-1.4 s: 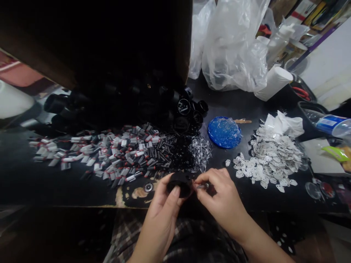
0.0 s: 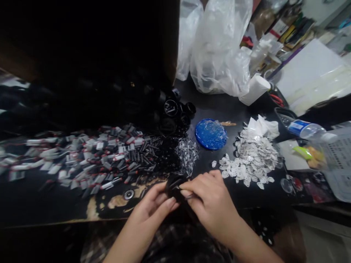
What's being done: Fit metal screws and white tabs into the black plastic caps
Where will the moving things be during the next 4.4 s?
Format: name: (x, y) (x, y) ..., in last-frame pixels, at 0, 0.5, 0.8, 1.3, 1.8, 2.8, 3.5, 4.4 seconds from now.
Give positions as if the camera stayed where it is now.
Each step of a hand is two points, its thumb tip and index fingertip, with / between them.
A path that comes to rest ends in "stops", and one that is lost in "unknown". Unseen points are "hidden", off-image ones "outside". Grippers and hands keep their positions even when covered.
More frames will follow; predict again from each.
black plastic cap: (176, 187) (171, 180) (167, 178) (170, 182) (173, 183) hidden hidden hidden
small metal tool: (190, 195) (215, 170) (192, 189) (190, 205) (191, 200) (182, 205) (162, 197) (120, 161)
black plastic cap: hidden hidden hidden hidden hidden hidden (53, 154) (77, 174)
left hand: (176, 193)/(175, 183) (167, 185)/(170, 175) (163, 183)/(166, 178) (166, 185)/(165, 176) (169, 193)/(168, 179) outside (69, 167)/(27, 136) (75, 172)/(80, 160)
right hand: (195, 184)/(188, 186) (209, 170)/(209, 168) (180, 192)/(180, 189) (182, 192)/(176, 194) (183, 191)/(177, 191) (161, 203)/(156, 211) (137, 202)/(134, 197) (126, 159)/(127, 157)

